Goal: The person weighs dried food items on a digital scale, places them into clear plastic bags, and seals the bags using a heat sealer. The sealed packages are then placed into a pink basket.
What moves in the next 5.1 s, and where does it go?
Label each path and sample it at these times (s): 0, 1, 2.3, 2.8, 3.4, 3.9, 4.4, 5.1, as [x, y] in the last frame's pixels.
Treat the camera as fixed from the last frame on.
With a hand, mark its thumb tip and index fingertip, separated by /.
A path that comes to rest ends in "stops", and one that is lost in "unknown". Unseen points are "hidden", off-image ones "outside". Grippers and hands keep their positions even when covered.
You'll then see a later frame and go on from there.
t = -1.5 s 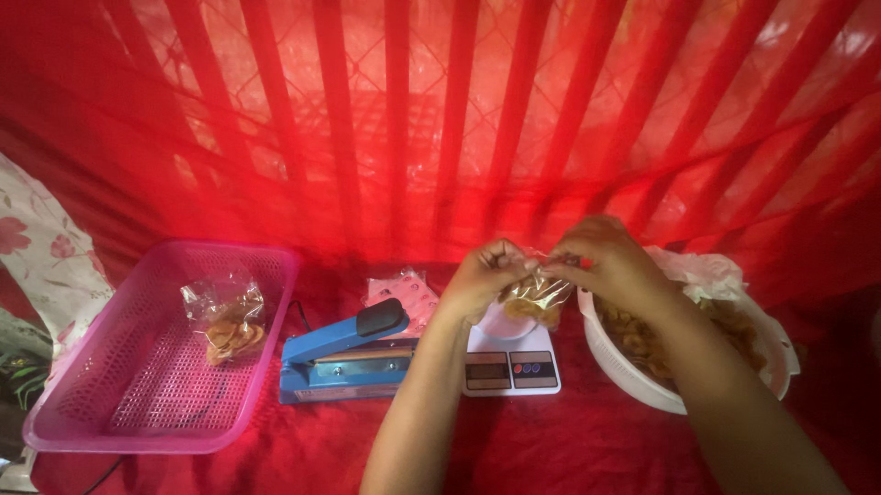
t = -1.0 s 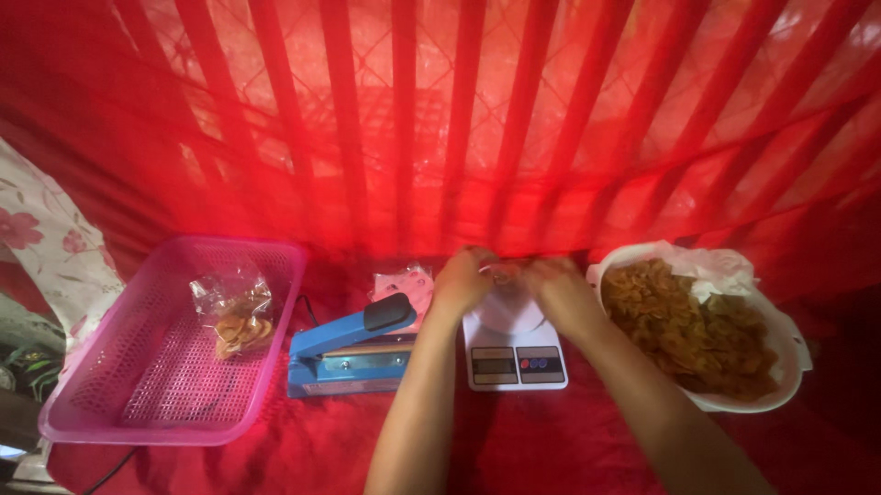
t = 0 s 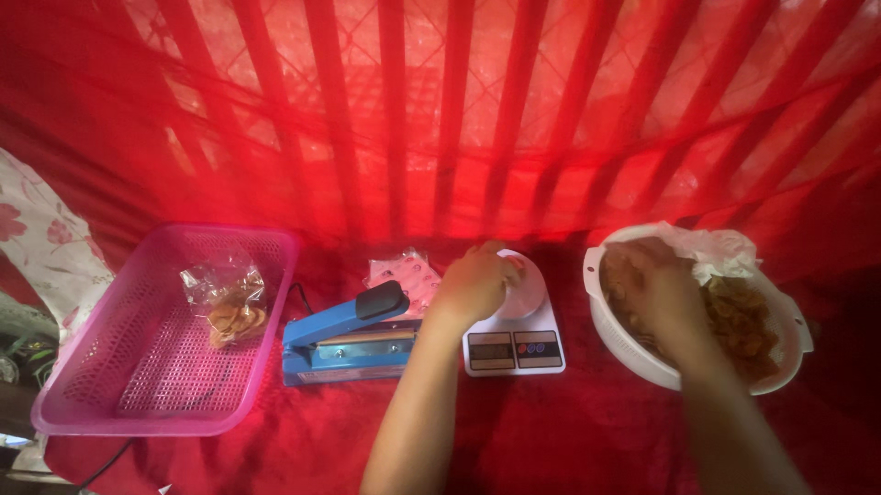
left hand: [501, 285]/[516, 283] [509, 268]/[525, 253] [511, 278]/[510, 280] [505, 275]/[511, 282] [504, 275]/[514, 283] [499, 280]/[512, 284] [514, 274]/[514, 284] [494, 280]/[511, 275]
right hand: [622, 267]/[615, 254] [644, 284]/[643, 282] [647, 261]/[640, 240] [682, 244]/[673, 234] [624, 279]/[620, 272] [645, 271]/[647, 271] [632, 265]/[635, 262] [520, 296]/[519, 290]

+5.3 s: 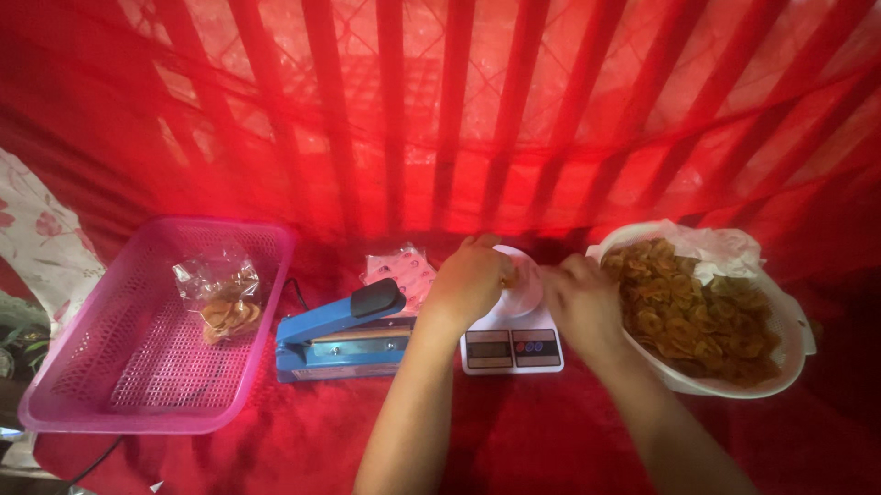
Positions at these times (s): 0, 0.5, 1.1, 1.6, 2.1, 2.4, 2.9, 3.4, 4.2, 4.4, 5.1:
right hand: [546, 284]/[540, 272] [595, 261]/[590, 236] [554, 300]/[538, 288] [534, 297]/[527, 282] [514, 281]/[520, 268] [606, 273]/[615, 272] [575, 297]/[560, 280] [561, 299]/[544, 284] [662, 274]/[661, 269] [669, 282]/[669, 284] [663, 298]/[666, 293]

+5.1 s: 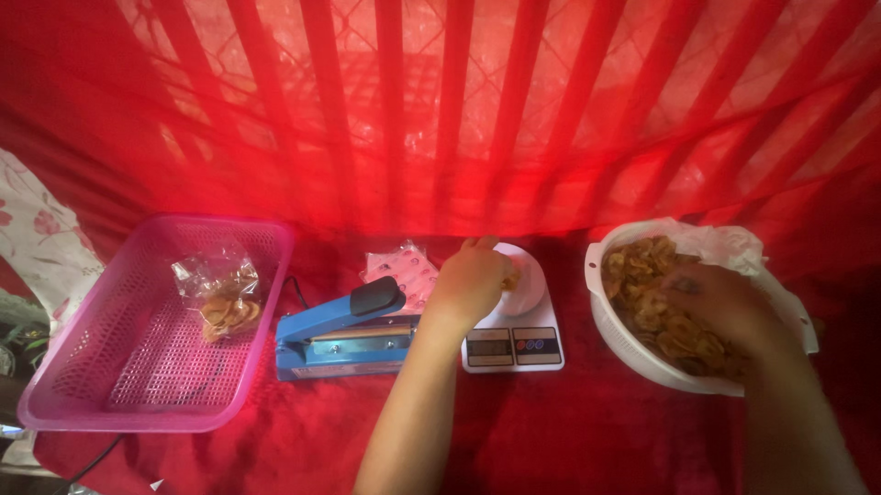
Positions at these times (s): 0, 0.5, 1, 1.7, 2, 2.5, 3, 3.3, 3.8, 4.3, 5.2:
clear plastic bag of banana chips: [511, 281] [509, 280] [508, 282] [519, 288] [524, 293] [513, 283] [508, 295] [517, 289] [531, 244] [523, 229] [533, 238]
left hand: [513, 273]/[507, 288] [502, 279]/[507, 287] [495, 278]/[505, 280] [508, 294]/[514, 292] [509, 289]/[511, 280] [493, 284]/[494, 275] [487, 281]/[481, 278] [500, 288]/[490, 281] [504, 220]/[482, 175] [504, 213]/[478, 188] [520, 220]/[521, 211]
right hand: [662, 297]/[665, 292] [653, 338]/[652, 337] [614, 316]/[611, 316] [560, 304]/[547, 286] [547, 309]/[544, 302] [535, 303]/[535, 287] [545, 299]/[546, 294] [545, 287]/[551, 280] [567, 230]/[552, 207] [527, 241]/[521, 226] [554, 228]/[550, 224]

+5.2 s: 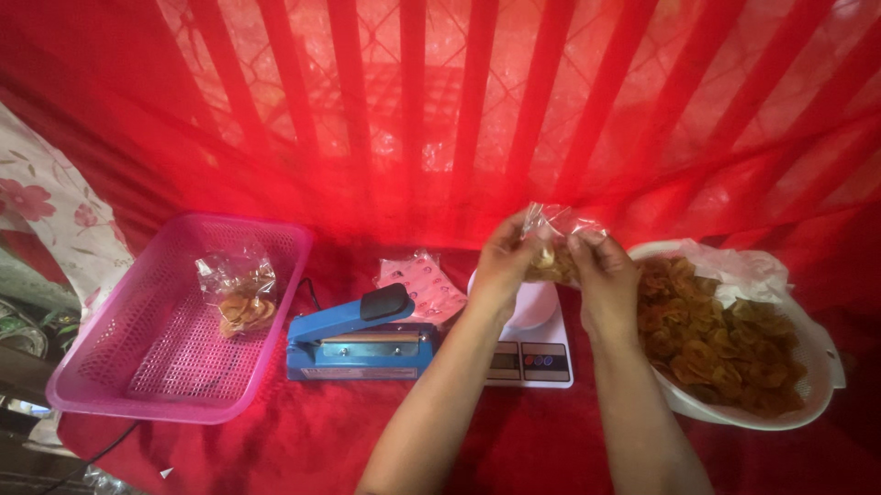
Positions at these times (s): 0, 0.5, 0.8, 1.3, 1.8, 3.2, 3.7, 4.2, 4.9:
clear plastic bag of banana chips: [553, 249] [554, 254] [553, 257] [546, 265] [573, 262] [534, 264] [534, 266] [547, 264] [550, 264]
left hand: [541, 231]/[543, 222] [534, 232]/[523, 228] [530, 228]/[525, 221] [528, 227]/[529, 228] [557, 296]/[558, 270] [511, 241]/[516, 239] [513, 235]/[522, 238] [524, 233]/[528, 230] [527, 226]/[527, 226]
right hand: [575, 240]/[571, 236] [589, 239]/[592, 229] [586, 239]/[582, 236] [580, 235]/[569, 232] [616, 228]/[602, 226] [565, 247]/[552, 244] [558, 250]/[552, 240] [576, 236]/[567, 233] [588, 236]/[576, 232]

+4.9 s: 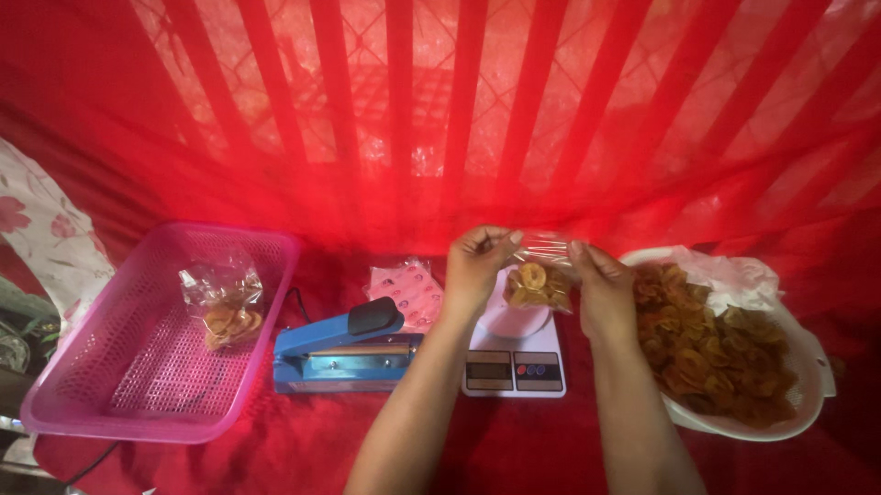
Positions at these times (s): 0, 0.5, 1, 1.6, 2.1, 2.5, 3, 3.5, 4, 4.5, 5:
clear plastic bag of banana chips: [540, 275] [545, 272] [545, 273] [543, 275] [547, 277] [537, 279] [523, 287] [515, 299] [500, 305] [491, 305] [470, 292]
left hand: [516, 237]/[516, 237] [518, 237]/[524, 240] [522, 242]/[524, 241] [524, 244]/[525, 251] [518, 240]/[524, 240] [513, 240]/[519, 243] [492, 245]/[497, 246] [488, 265]/[493, 270] [472, 272]/[476, 276] [461, 267]/[469, 280] [431, 324]/[429, 305]
right hand: [577, 246]/[565, 243] [582, 238]/[563, 243] [576, 247]/[567, 246] [575, 248]/[562, 244] [580, 250]/[565, 253] [567, 253]/[554, 249] [554, 257]/[539, 252] [546, 267]/[534, 262] [520, 278]/[506, 274] [519, 276]/[505, 271] [479, 268]/[470, 267]

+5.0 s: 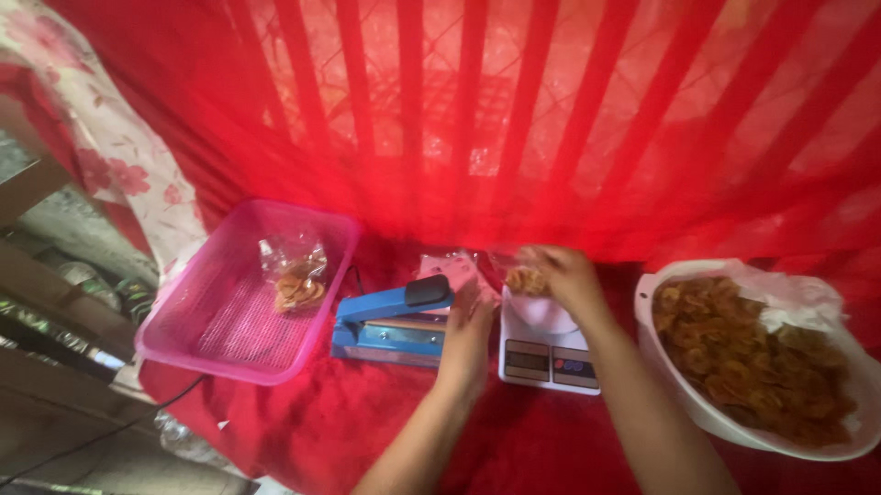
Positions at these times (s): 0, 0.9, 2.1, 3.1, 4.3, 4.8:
clear plastic bag of banana chips: [524, 276] [404, 318] [394, 327] stops
left hand: [487, 300]/[485, 282] [397, 345]/[386, 321] [401, 348]/[376, 328] [413, 354]/[363, 330] [419, 353]/[364, 334] [421, 353]/[366, 333]
right hand: [536, 253]/[526, 253] [425, 341]/[403, 334] [421, 362]/[393, 323] [413, 348]/[385, 320] [430, 357]/[410, 326] [434, 348]/[416, 318]

